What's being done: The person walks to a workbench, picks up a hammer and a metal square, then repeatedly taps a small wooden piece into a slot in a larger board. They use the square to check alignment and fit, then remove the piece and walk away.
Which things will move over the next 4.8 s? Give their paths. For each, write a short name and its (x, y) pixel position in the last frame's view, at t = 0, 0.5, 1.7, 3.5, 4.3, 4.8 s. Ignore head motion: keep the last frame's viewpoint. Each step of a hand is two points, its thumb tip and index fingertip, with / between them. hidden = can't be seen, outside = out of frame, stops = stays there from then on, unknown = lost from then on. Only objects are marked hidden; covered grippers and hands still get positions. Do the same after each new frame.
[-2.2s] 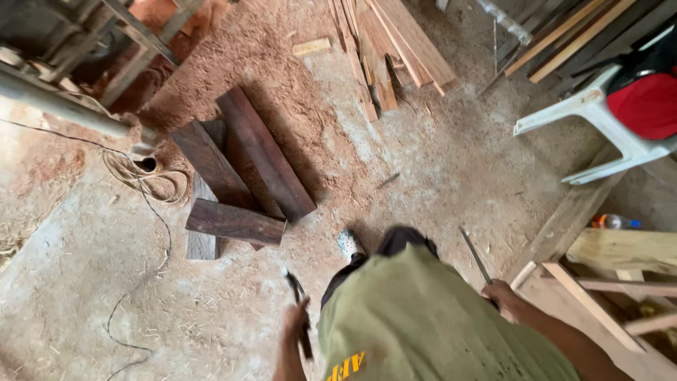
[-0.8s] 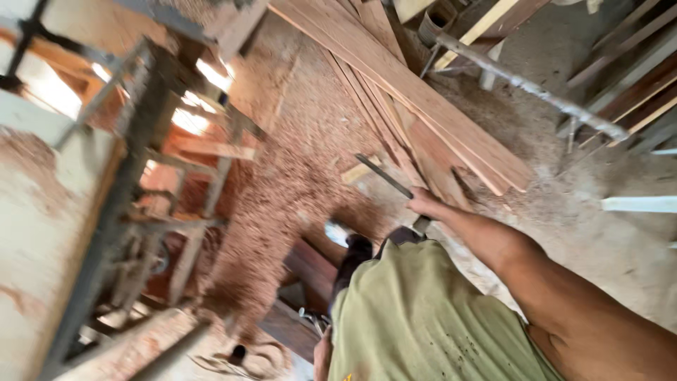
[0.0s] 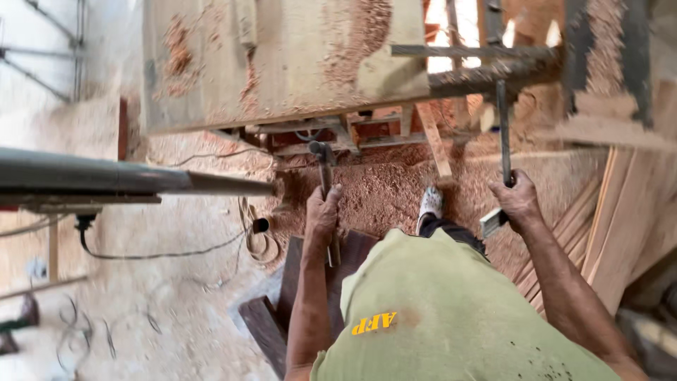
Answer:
claw hammer with wooden handle: (327, 193) (301, 180) (252, 29) (258, 0) (254, 9) (274, 33)
metal try square: (506, 159) (379, 57) (366, 24) stops
left hand: (337, 185)/(335, 191) (324, 186)/(321, 199) (246, 10)/(258, 24) outside (228, 22)/(256, 26) (293, 54)/(304, 71)
right hand: (487, 181)/(497, 176) (388, 95)/(397, 86) (271, 54)/(260, 5) (300, 69)/(297, 22) (305, 77)/(307, 33) (311, 70)/(309, 35)

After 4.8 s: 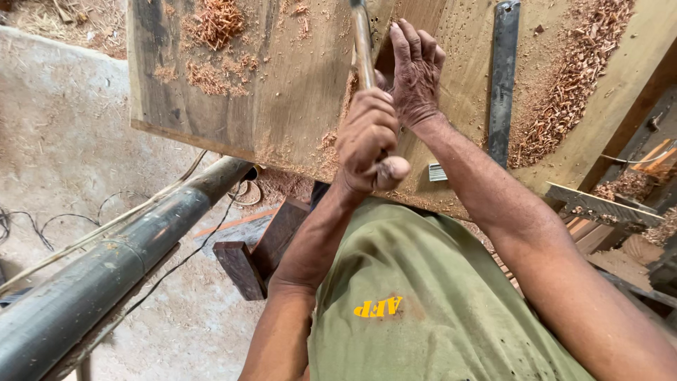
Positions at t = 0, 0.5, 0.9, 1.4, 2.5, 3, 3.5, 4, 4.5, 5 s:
claw hammer with wooden handle: (365, 69) (367, 19) (358, 28) (382, 46) hidden outside (377, 13) (245, 72) (282, 86) (307, 113)
left hand: (397, 157)/(391, 150) (379, 6)/(388, 14) (321, 50)/(362, 42) (357, 137)/(353, 126) outside outside/(389, 1) (270, 1)/(333, 25) (145, 69)/(175, 89) (280, 117)/(262, 90) (324, 130)/(320, 127)
right hand: (367, 56)/(391, 6) (361, 61)/(393, 9) (353, 62)/(390, 9) (360, 56)/outside (360, 55)/(386, 15) (370, 45)/(395, 22) (389, 100)/(389, 100) (406, 81)/(405, 78) (393, 63)/(395, 61) (388, 52)/(386, 55)

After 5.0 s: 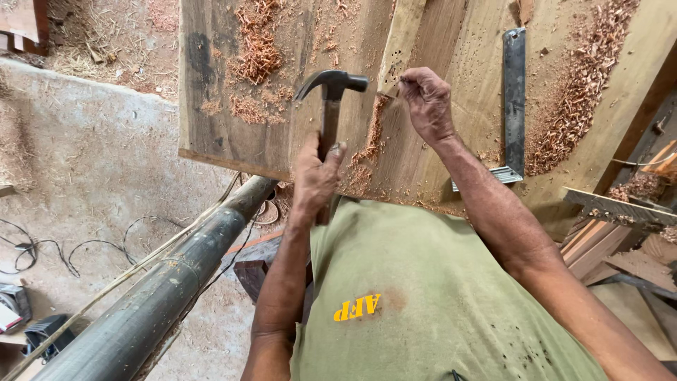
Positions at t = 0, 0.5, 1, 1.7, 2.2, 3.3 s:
claw hammer with wooden handle: (329, 132) (360, 123) (366, 122) (335, 99) (330, 53) outside
left hand: (345, 147)/(340, 144) (369, 143)/(356, 135) (366, 142)/(351, 138) (352, 108)/(337, 120) (339, 75)/(319, 62) (340, 9)/outside
right hand: (399, 75)/(397, 77) (397, 79)/(396, 77) (393, 82)/(391, 83) (413, 72)/(417, 69) (395, 69)/(393, 69) outside

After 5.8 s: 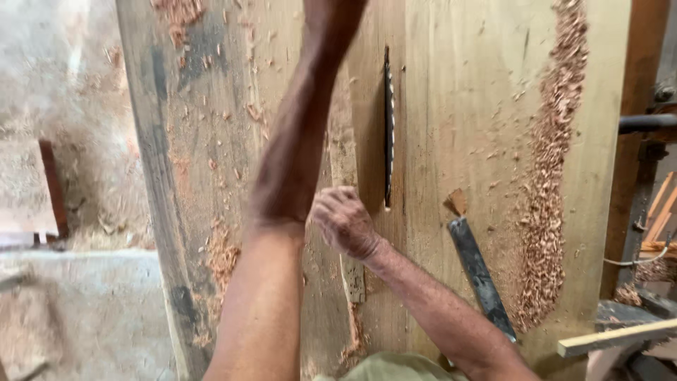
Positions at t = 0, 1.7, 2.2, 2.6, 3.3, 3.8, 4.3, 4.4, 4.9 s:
claw hammer with wooden handle: hidden (277, 152) (304, 66) (299, 78) (248, 237) (250, 283) stops
metal try square: (481, 280) (481, 280) (481, 280) (481, 280) (481, 280) (481, 280) (490, 312) (497, 319) (450, 303)
long pale wooden strip: (343, 153) (343, 153) (343, 153) (343, 153) (343, 153) (343, 153) (339, 203) (331, 212) (328, 210)

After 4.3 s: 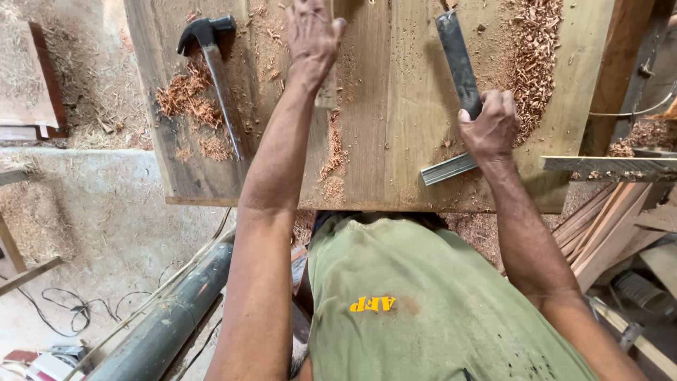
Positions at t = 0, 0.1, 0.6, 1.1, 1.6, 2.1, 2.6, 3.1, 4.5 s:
metal try square: (467, 90) (473, 87) (420, 45) outside outside outside outside outside outside
long pale wooden strip: (326, 53) (317, 59) (312, 49) (316, 78) (326, 91) (329, 97) (331, 99) (331, 99) outside
left hand: (330, 20)/outside (328, 16)/outside outside outside outside outside outside outside outside
right hand: (462, 101)/(481, 87) (466, 99)/(486, 82) (404, 64)/(415, 26) (402, 22)/outside (408, 21)/outside (408, 22)/outside (413, 21)/outside (414, 24)/outside (395, 0)/outside

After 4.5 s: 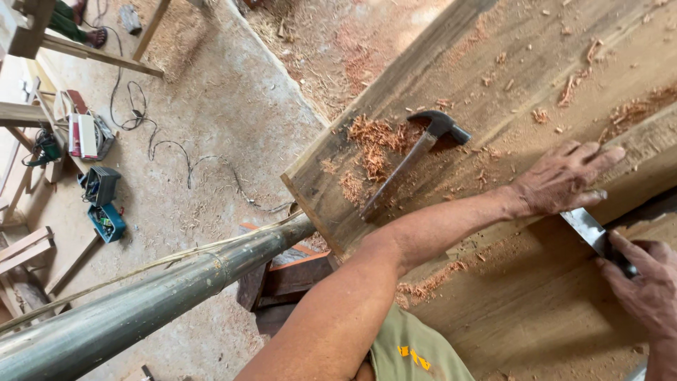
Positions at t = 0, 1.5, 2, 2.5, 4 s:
metal try square: (603, 243) (589, 225) (590, 228) (582, 228) (628, 290)
long pale wooden strip: (640, 146) hidden hidden (598, 142) (512, 219)
right hand: (589, 248)/(606, 221) (575, 232)/(589, 214) (572, 236)/(586, 216) (579, 245)/(596, 224) (581, 268)/(599, 241)

